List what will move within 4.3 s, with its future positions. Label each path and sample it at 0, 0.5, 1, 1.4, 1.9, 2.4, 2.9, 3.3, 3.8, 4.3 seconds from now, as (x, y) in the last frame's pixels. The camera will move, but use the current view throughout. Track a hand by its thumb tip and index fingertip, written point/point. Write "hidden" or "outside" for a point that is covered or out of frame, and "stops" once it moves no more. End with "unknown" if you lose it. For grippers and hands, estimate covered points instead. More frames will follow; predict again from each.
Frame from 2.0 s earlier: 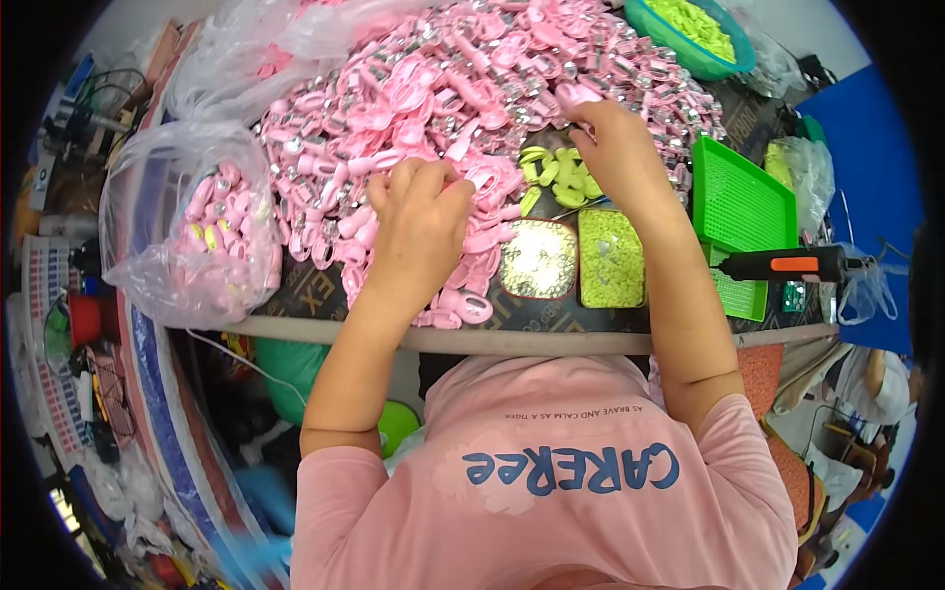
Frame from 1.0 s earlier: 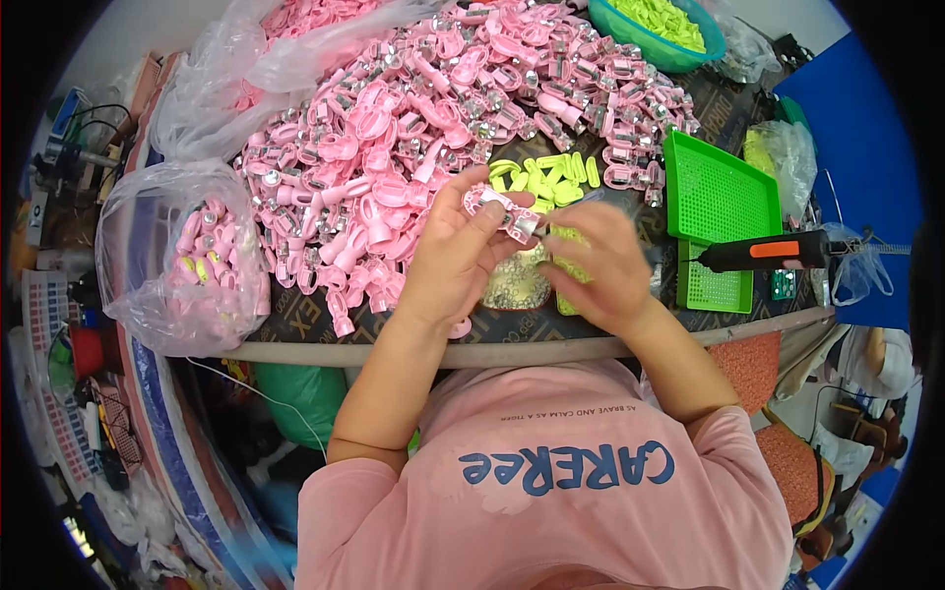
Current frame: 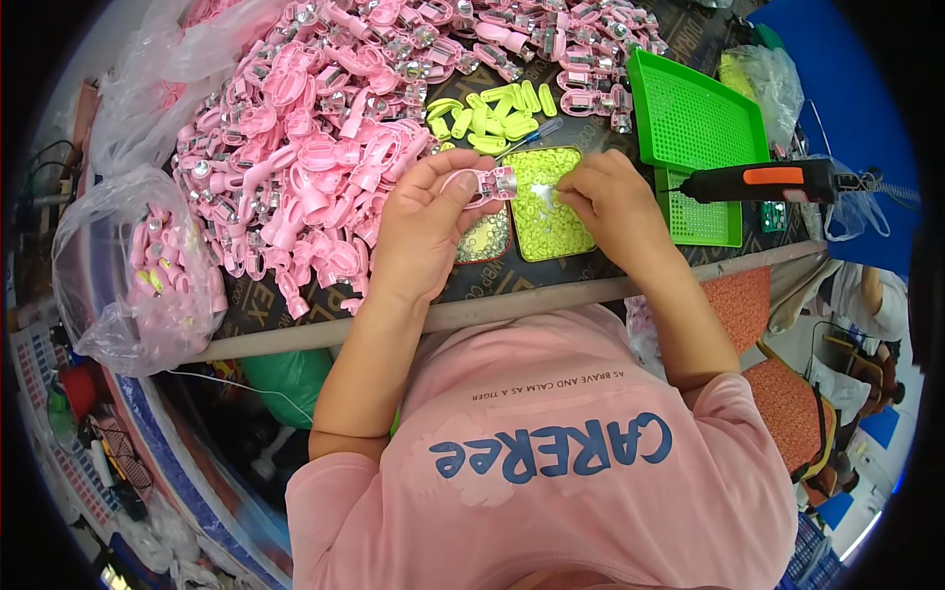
pink flashlight body with silver reflector: (481, 184) (483, 176) (474, 171) (472, 168) (481, 179) (464, 168) (381, 163) (317, 188) (362, 186) (421, 212)
pink flashlight shell half with oval slot: hidden hidden hidden hidden hidden hidden hidden hidden (430, 118) (429, 173)
small yellow-green switch button: hidden hidden hidden hidden hidden hidden (386, 175) (326, 195) (370, 195) (426, 235)
left hand: (467, 174)/(475, 158) (463, 171)/(479, 156) (455, 173)/(468, 152) (452, 171)/(466, 151) (462, 170)/(485, 156) (439, 164)/(463, 146) (363, 185)/(371, 143) (321, 214)/(303, 165) (361, 208)/(350, 161) (415, 236)/(425, 186)
right hand: (567, 194)/(569, 189) (553, 197)/(553, 193) (560, 201)/(555, 198) (563, 195)/(557, 187) (530, 191)/(523, 180) (505, 210)/(483, 178) (580, 104)/(570, 91) (432, 150)/(413, 129) (452, 123)/(417, 89) (455, 171)/(404, 137)

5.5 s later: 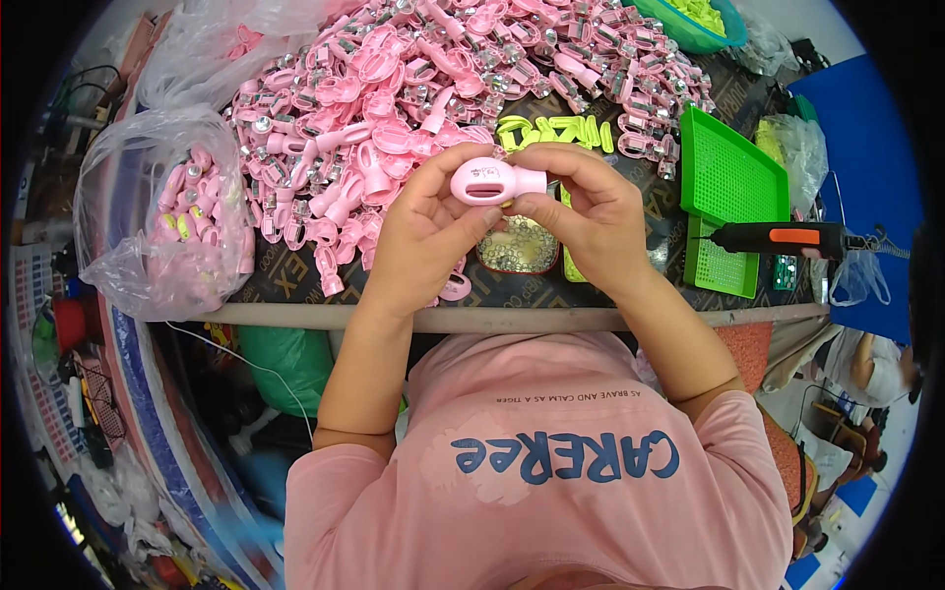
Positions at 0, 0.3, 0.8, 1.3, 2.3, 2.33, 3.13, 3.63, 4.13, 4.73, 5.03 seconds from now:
pink flashlight body with silver reflector: (499, 192) (500, 194) (511, 194) (517, 192) (508, 194) (508, 194) (509, 193) (504, 202) (497, 200) (554, 186) (568, 187)
pink flashlight shell half with oval slot: (498, 180) (498, 182) (512, 182) (518, 177) (508, 180) (507, 180) (507, 176) (503, 184) (498, 184) (556, 169) (569, 170)
small yellow-green switch button: hidden hidden (515, 201) (524, 200) (518, 202) (518, 201) (515, 198) (515, 202) (506, 201) (567, 186) (578, 189)
left hand: (496, 212)/(483, 146) (491, 211)/(481, 147) (497, 207)/(494, 147) (507, 208)/(495, 137) (505, 212)/(495, 143) (505, 211)/(495, 144) (494, 194)/(486, 134) (448, 183)/(484, 146) (443, 181)/(476, 146) (506, 188)/(498, 152) (529, 194)/(521, 166)
right hand: (518, 205)/(520, 159) (520, 206)/(522, 161) (528, 216)/(527, 165) (548, 200)/(541, 151) (545, 197)/(533, 167) (543, 201)/(532, 167) (531, 215)/(523, 164) (530, 215)/(511, 166) (520, 219)/(508, 166) (569, 212)/(573, 152) (583, 211)/(588, 150)

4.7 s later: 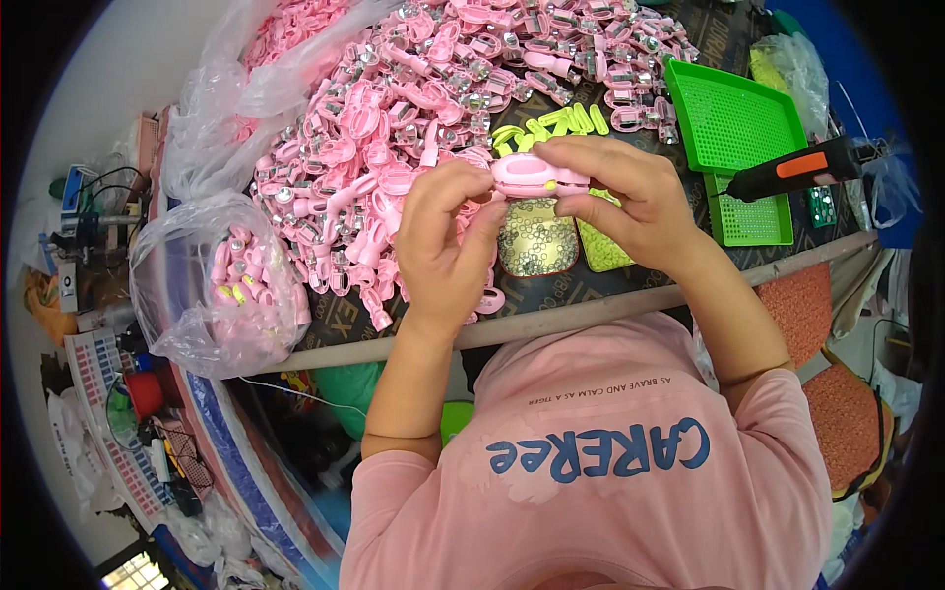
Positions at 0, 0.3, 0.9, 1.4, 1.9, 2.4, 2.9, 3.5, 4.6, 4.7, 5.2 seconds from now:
pink flashlight body with silver reflector: (539, 189) (550, 186) (580, 184) (597, 172) (592, 178) (566, 193) (555, 195) (553, 197) (561, 189) (564, 187) (559, 195)
pink flashlight shell half with oval slot: (536, 173) (546, 170) (575, 168) (593, 155) (588, 163) (561, 178) (551, 178) (548, 181) (556, 172) (559, 170) (555, 178)
small yellow-green switch button: (551, 186) (561, 186) (589, 185) (605, 175) (600, 181) (572, 194) (563, 192) (560, 194) (568, 186) (572, 184) (568, 192)
left hand: (498, 203)/(479, 173) (521, 202)/(501, 181) (530, 235)/(530, 226) (542, 232)/(540, 231) (530, 232)/(533, 227) (514, 197)/(507, 192) (509, 199)/(498, 190) (496, 207)/(501, 190) stops
right hand: (560, 209)/(543, 153) (571, 205)/(554, 147) (600, 199)/(585, 150) (615, 191)/(603, 139) (612, 194)/(598, 146) (587, 207)/(567, 159) (577, 215)/(557, 161) (575, 216)/(556, 164) (583, 201)/(565, 156) (586, 199)/(568, 153) (580, 213)/(562, 160)

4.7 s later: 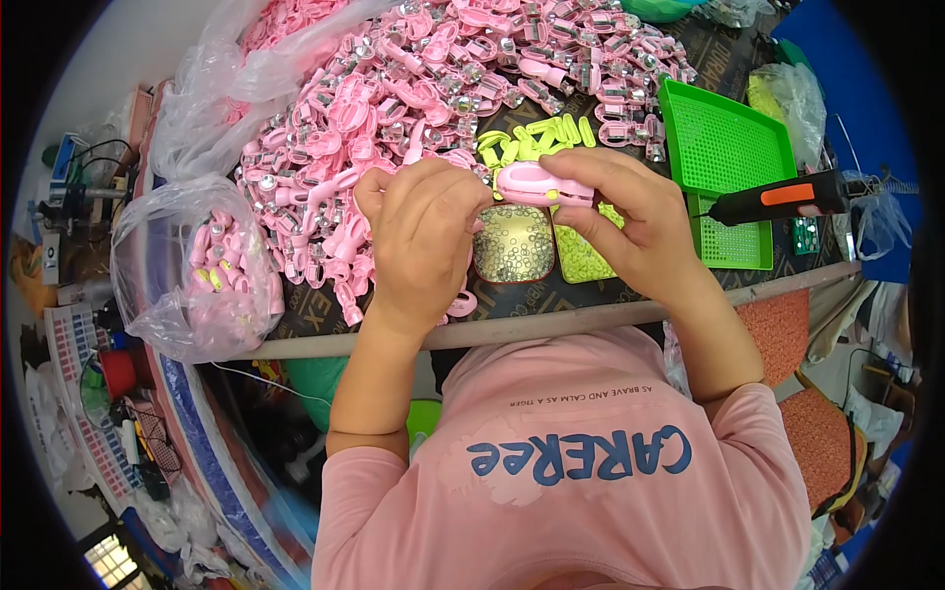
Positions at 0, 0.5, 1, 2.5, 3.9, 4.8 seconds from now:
pink flashlight body with silver reflector: (543, 198) (538, 205) (538, 206) (534, 219) (472, 183) (499, 194)
pink flashlight shell half with oval slot: (540, 180) (535, 188) (535, 187) (534, 204) (470, 192) (497, 203)
small yellow-green switch button: (552, 195) (547, 202) (545, 205) (532, 218) hidden hidden
left hand: (471, 202)/(483, 189) (475, 205)/(487, 193) (475, 204)/(486, 196) (525, 242)/(524, 185) (451, 179)/(459, 156) (501, 193)/(478, 162)
right hand: (565, 211)/(550, 164) (557, 224)/(544, 171) (555, 216)/(544, 171) (549, 239)/(551, 191) (522, 173)/(518, 162) (532, 179)/(522, 166)

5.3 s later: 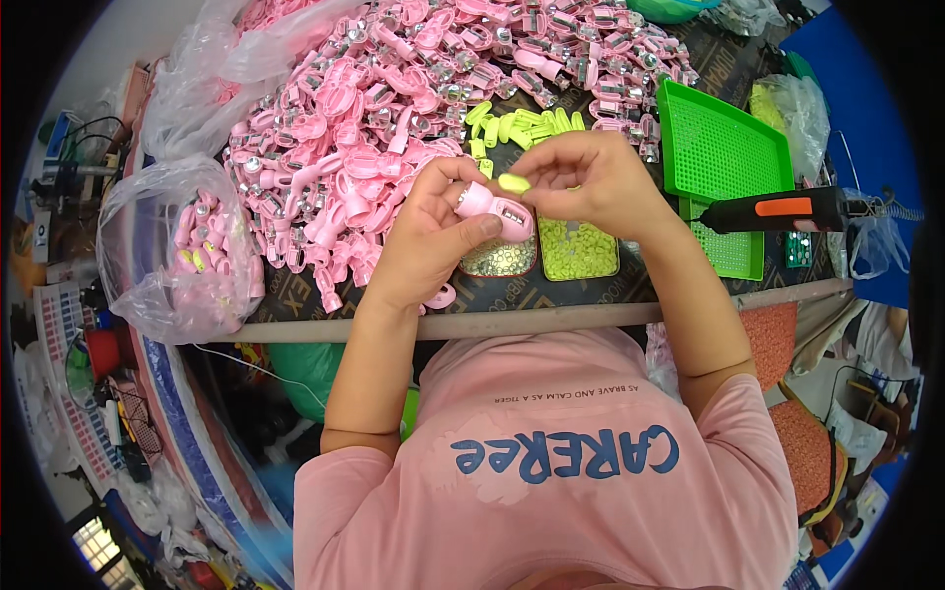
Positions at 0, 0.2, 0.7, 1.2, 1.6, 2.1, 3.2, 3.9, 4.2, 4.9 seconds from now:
pink flashlight body with silver reflector: (495, 211) (485, 193) (483, 194) (487, 202) (538, 205) (638, 248) (639, 244) (639, 242) (640, 241) (651, 267)
pink flashlight shell half with oval slot: (492, 220) (485, 203) (483, 204) (488, 210) (542, 200) (642, 245) (643, 240) (644, 239) (644, 238) (646, 268)
yellow-green oval battery cover: (514, 183) (546, 170) (530, 185) (509, 198) hidden hidden hidden hidden hidden (663, 270)
black and orange electric screwdriver: (775, 211) (775, 211) (775, 211) (775, 211) (775, 211) (808, 234) (787, 217) (780, 249) (780, 272) (794, 140)
left hand: (495, 220)/(478, 176) (490, 210)/(465, 164) (493, 211)/(460, 166) (502, 221)/(472, 176) (530, 222)/(532, 189) (635, 258)/(642, 236) (637, 255)/(636, 235) (640, 251)/(638, 237) (639, 252)/(637, 236) (632, 281)/(655, 276)
right hand: (531, 195)/(523, 175) (552, 183)/(541, 158) (541, 210)/(535, 174) (532, 217)/(525, 189) (601, 228)/(612, 182) (758, 215)/(776, 205) (735, 194)/(754, 202) (721, 224)/(742, 228) (718, 244)/(744, 240) (747, 116)/(769, 126)

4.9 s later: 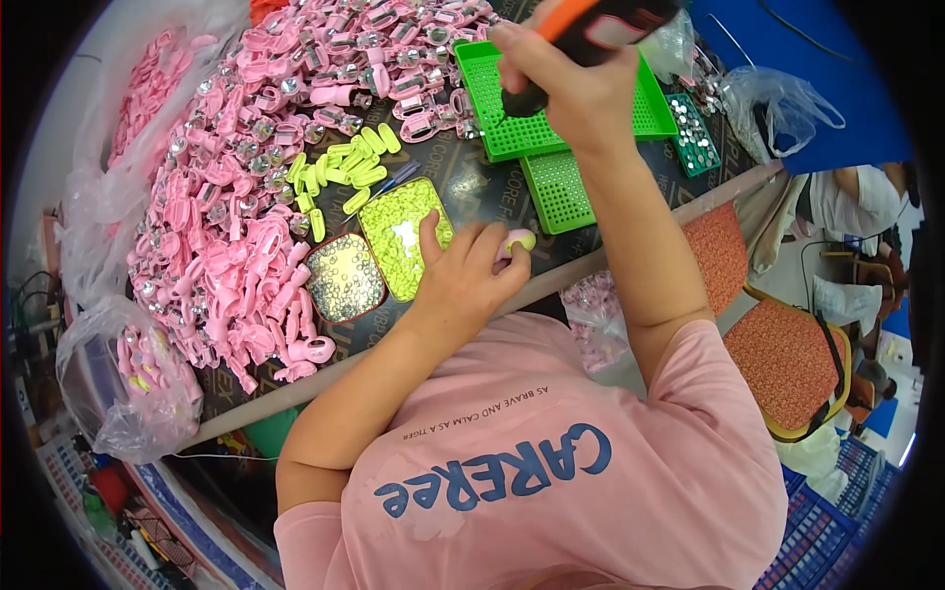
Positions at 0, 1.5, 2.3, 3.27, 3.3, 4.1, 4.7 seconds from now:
black and orange electric screwdriver: (579, 32) (568, 123) (568, 118) (583, 129) (586, 121) (611, 124) (611, 124)
left hand: (498, 266)/(518, 252) (502, 264)/(522, 241) (504, 263)/(521, 240) (504, 263)/(520, 239) (504, 264)/(520, 239) (137, 381)/(120, 375) (258, 293)/(239, 274)
right hand: (503, 41)/(543, 34) (496, 156)/(516, 143) (495, 156)/(514, 142) (500, 168)/(521, 154) (508, 159)/(528, 144) (532, 302)/(520, 256) (325, 189)/(318, 175)

